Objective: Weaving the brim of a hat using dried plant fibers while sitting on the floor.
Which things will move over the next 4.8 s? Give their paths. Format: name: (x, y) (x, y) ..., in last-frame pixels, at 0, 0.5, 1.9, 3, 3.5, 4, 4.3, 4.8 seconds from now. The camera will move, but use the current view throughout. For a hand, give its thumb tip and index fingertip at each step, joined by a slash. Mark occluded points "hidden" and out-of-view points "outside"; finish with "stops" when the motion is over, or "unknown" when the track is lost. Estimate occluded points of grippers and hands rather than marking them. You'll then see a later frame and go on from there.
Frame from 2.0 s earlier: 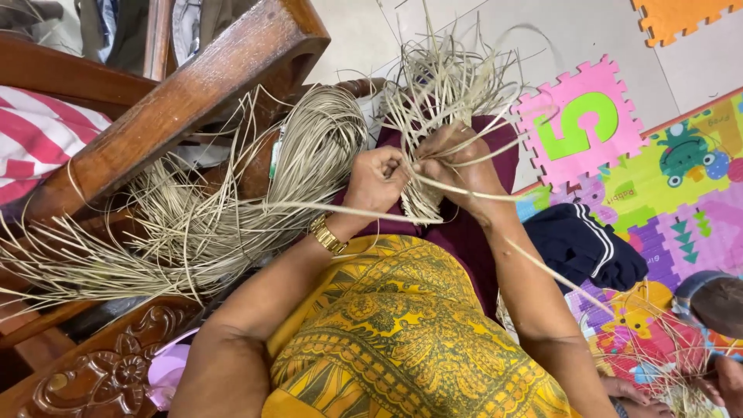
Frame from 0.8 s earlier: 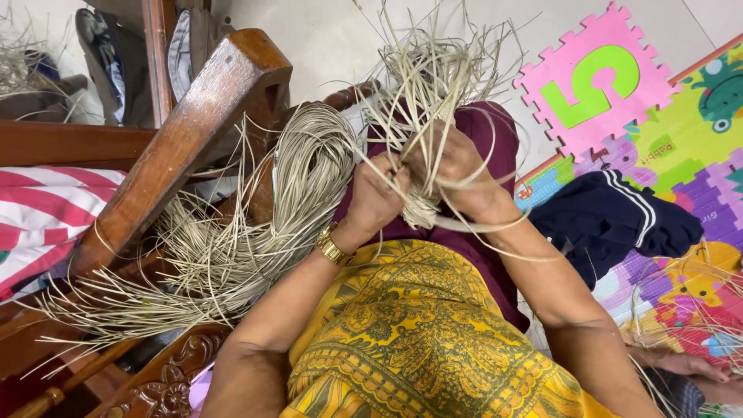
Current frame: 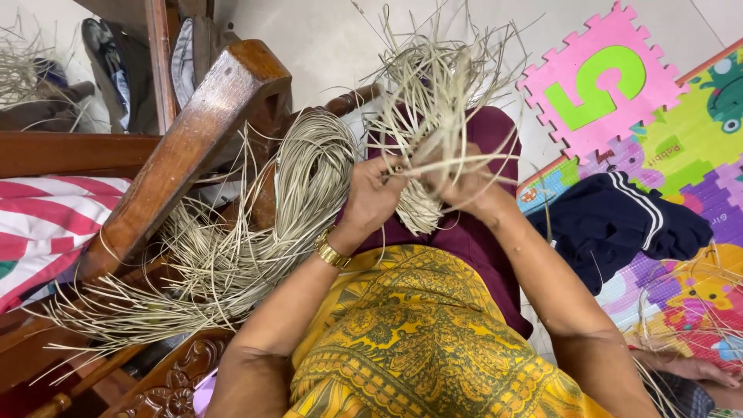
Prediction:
left hand: (403, 170)/(412, 170) (406, 171)/(415, 161) (402, 169)/(412, 176) (414, 169)/(414, 161) (429, 158)/(421, 137) (403, 223)/(394, 226) (396, 172)/(385, 161) (386, 183)/(391, 177)
right hand: (416, 165)/(426, 176) (416, 165)/(422, 178) (415, 184)/(415, 182) (425, 169)/(421, 160) (311, 243)/(316, 247) (391, 177)/(393, 175) (451, 180)/(446, 187) (434, 199)/(443, 186)

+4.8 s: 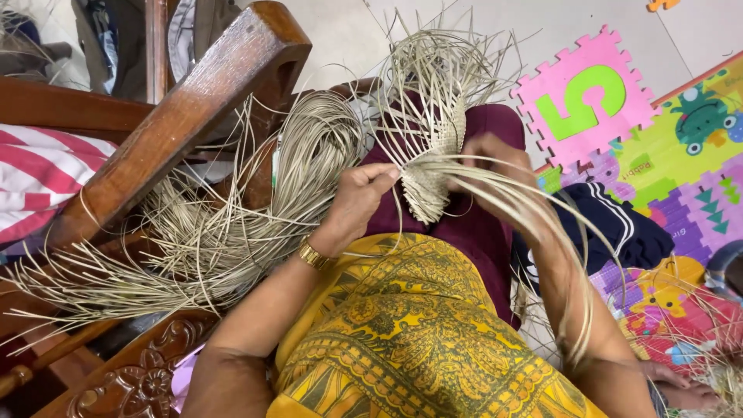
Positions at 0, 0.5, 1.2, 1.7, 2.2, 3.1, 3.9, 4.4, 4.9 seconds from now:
left hand: (395, 170)/(400, 165) (399, 177)/(408, 176) (412, 175)/(413, 183) (420, 167)/(425, 169) (413, 167)/(419, 173) (419, 164)/(426, 167) (415, 165)/(425, 156) (416, 163)/(427, 160) (415, 168)/(434, 161)
right hand: (442, 190)/(453, 178) (406, 169)/(401, 163) (409, 158)/(408, 163) (409, 153)/(420, 148) (429, 162)/(426, 160) (436, 182)/(434, 184) (434, 175)/(427, 160) (424, 146)/(425, 139) (434, 151)/(432, 150)

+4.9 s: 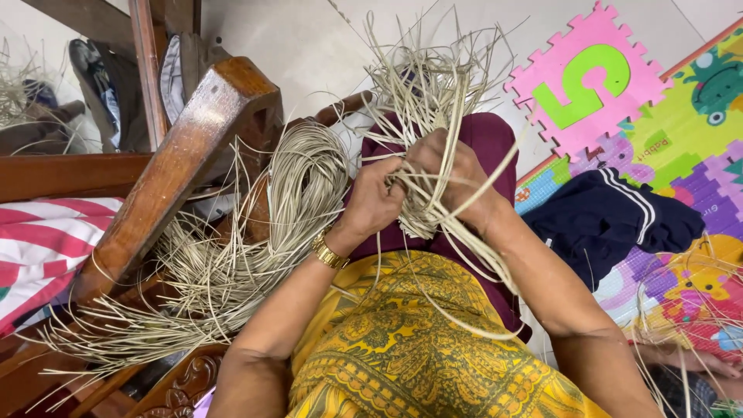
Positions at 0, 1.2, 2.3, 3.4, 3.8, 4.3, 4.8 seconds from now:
partly woven straw hat brim with loose fibers: (423, 151) (426, 153) (434, 157) (434, 151) (433, 150) (443, 150) (462, 155)
left hand: (402, 182)/(419, 173) (405, 188)/(418, 169) (413, 184)/(419, 180) (434, 175)/(430, 170) (445, 174)/(436, 169) (433, 177)/(444, 146) (442, 156)/(439, 140)
right hand: (413, 166)/(412, 165) (418, 163)/(409, 162) (660, 216)/(662, 220) (451, 172)/(429, 157) (453, 172)/(445, 160) (443, 184)/(437, 177) (289, 356)/(293, 364)

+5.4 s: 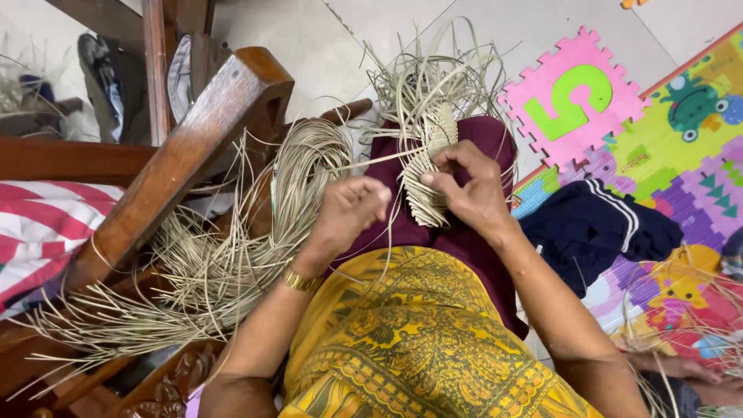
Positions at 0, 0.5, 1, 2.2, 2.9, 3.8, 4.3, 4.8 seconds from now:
partly woven straw hat brim with loose fibers: (432, 149) (420, 149) (419, 149) (416, 151) (419, 150) (417, 150) (418, 150) (424, 152)
left hand: (387, 185)/(385, 188) (380, 187)/(393, 182) (404, 173)/(406, 173) (386, 175)/(397, 186) (377, 192)/(383, 182) (391, 181)/(393, 174) (387, 177)/(393, 181) (385, 176)/(394, 184)
right hand: (421, 174)/(436, 165) (409, 184)/(421, 184) (409, 186)/(416, 188) (408, 189)/(415, 191) (405, 183)/(415, 188) (386, 178)/(388, 170) (405, 194)/(411, 193) (468, 198)/(467, 195)

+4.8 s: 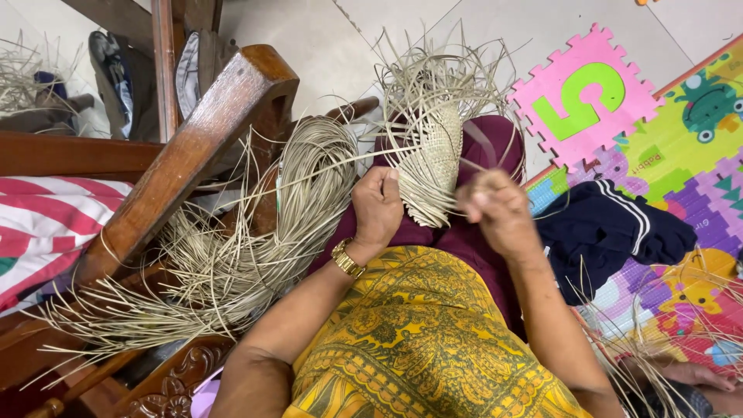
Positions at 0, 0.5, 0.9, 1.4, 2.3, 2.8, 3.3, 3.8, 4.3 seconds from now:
partly woven straw hat brim with loose fibers: (432, 149) (446, 152) (437, 151) (433, 154) (430, 157) (433, 157) (437, 163) (425, 161) (418, 161)
left hand: (392, 172)/(401, 180) (408, 170)/(400, 158) (394, 164)/(392, 160) (385, 184)/(392, 193) (409, 183)/(415, 189) (402, 187)/(407, 192) (400, 190)/(407, 198) stops
right hand: (476, 195)/(474, 192) (533, 158)/(550, 138) (437, 188)/(437, 195) (414, 218)/(419, 223) (425, 195)/(427, 199) (456, 211)/(449, 217) (490, 189)/(489, 181) (415, 196)/(413, 184) (406, 191)/(399, 184)

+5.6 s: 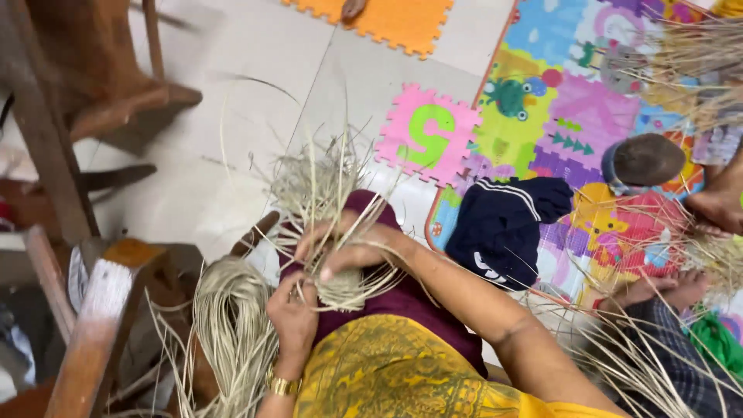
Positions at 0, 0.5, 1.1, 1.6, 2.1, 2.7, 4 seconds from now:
partly woven straw hat brim with loose fibers: (332, 238) (335, 230) (326, 233) (337, 220) (342, 218) (341, 219) (338, 223)
left hand: (310, 285)/(311, 274) (316, 272)/(322, 271) (313, 265)/(319, 266) (333, 255)/(339, 250) (345, 247)/(350, 249) (337, 247)/(347, 250) (336, 250)/(339, 239)
right hand: (327, 269)/(308, 257) (325, 276)/(322, 275) (329, 276)/(314, 270) (335, 238)/(332, 233) (351, 253)/(348, 248) (351, 258)/(345, 255) (345, 250)/(340, 243)

